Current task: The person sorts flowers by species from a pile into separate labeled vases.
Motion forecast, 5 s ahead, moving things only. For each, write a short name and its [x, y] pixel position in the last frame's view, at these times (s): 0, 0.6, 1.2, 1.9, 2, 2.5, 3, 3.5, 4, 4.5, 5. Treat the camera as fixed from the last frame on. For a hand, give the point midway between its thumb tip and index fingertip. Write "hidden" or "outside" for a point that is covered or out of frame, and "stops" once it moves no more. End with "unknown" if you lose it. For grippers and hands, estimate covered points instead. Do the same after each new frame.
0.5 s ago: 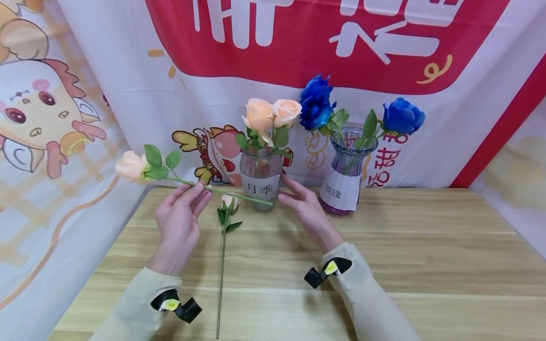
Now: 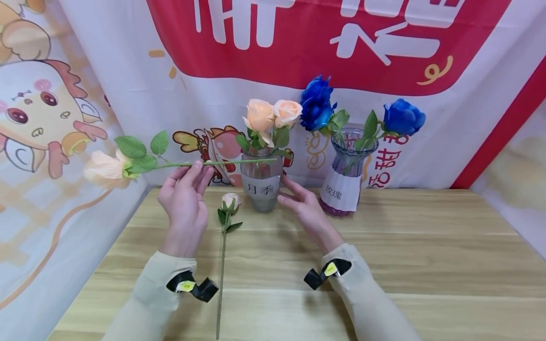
open peach rose with light green stem: [169, 165] [170, 151] [168, 148] [164, 134] [167, 129] [181, 125] [205, 117] [221, 118] [235, 124] stops
left hand: [193, 163] [200, 149] [196, 145] [196, 137] [198, 134] [213, 132] [231, 133] [236, 135] [240, 138] [219, 163] [203, 202]

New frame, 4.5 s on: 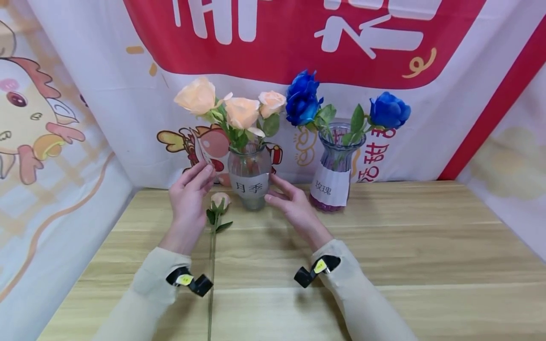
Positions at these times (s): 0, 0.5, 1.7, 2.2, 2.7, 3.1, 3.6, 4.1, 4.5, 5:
pale pink rosebud with dark stem: [214, 242] [214, 242] [215, 243] [210, 231] [196, 204] [186, 187] [172, 164] [158, 148] [151, 143] [147, 132]
left hand: [206, 163] [191, 203] [211, 239] [206, 231] [199, 208] [194, 192] [187, 165] [177, 144] [171, 139] [172, 131]

